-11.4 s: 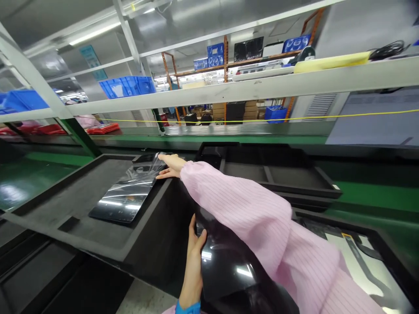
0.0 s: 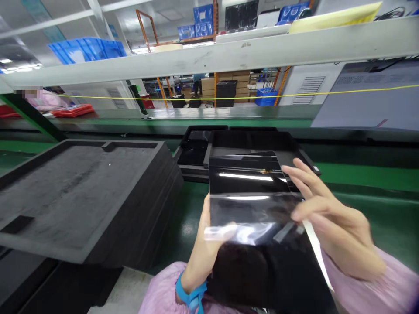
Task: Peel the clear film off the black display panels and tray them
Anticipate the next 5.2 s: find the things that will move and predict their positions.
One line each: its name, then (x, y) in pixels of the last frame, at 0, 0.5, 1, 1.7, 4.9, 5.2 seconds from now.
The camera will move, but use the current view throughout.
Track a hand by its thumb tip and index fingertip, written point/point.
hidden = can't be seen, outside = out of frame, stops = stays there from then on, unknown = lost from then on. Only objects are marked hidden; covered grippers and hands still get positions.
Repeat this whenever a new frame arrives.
black display panel: (262, 240) (268, 241) (277, 238) (286, 231) hidden (265, 231)
clear protective film: (259, 249) (280, 260) (277, 234) (286, 231) hidden (262, 245)
left hand: (236, 218)/(213, 187) (247, 242)/(221, 187) (249, 234)/(227, 193) (257, 235)/(256, 192) unknown

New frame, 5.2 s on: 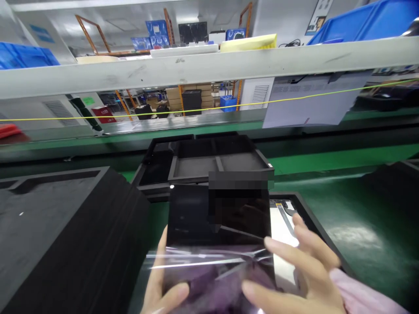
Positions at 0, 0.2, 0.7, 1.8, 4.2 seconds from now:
black display panel: (221, 253) (219, 264) (193, 274) (194, 276) (246, 250)
clear protective film: (213, 279) (212, 264) (184, 278) (169, 208) (246, 241)
left hand: (181, 272)/(166, 228) (189, 253)/(175, 212) (159, 229)/(163, 200) unknown
right hand: (271, 301)/(247, 293) (239, 243)/(215, 221) (237, 276)/(198, 301) (202, 197)/(220, 206) (305, 177)/(276, 157)

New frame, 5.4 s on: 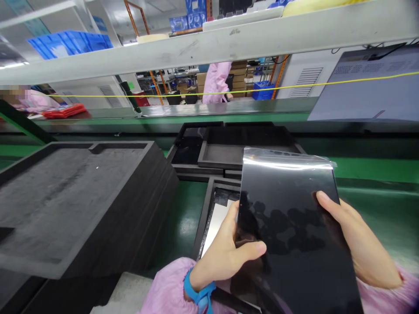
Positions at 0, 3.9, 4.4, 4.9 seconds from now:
black display panel: (291, 235) (285, 224) (260, 237) (254, 239)
clear protective film: (291, 231) hidden (263, 266) (252, 242)
left hand: (270, 245)/(258, 202) (261, 299)/(227, 199) unknown

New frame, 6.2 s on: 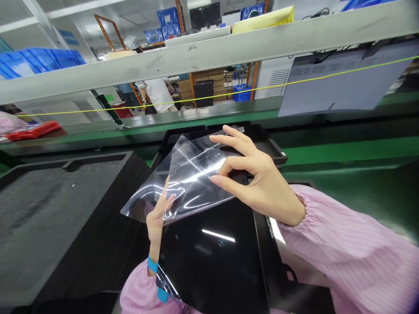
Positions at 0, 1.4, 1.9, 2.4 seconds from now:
black display panel: (209, 227) (208, 221) (202, 228) (212, 215)
clear protective film: (183, 179) (190, 174) (186, 176) (181, 174)
right hand: (213, 177)/(224, 187) (211, 167)/(209, 169) (205, 167)/(202, 171) (211, 163)/(209, 162)

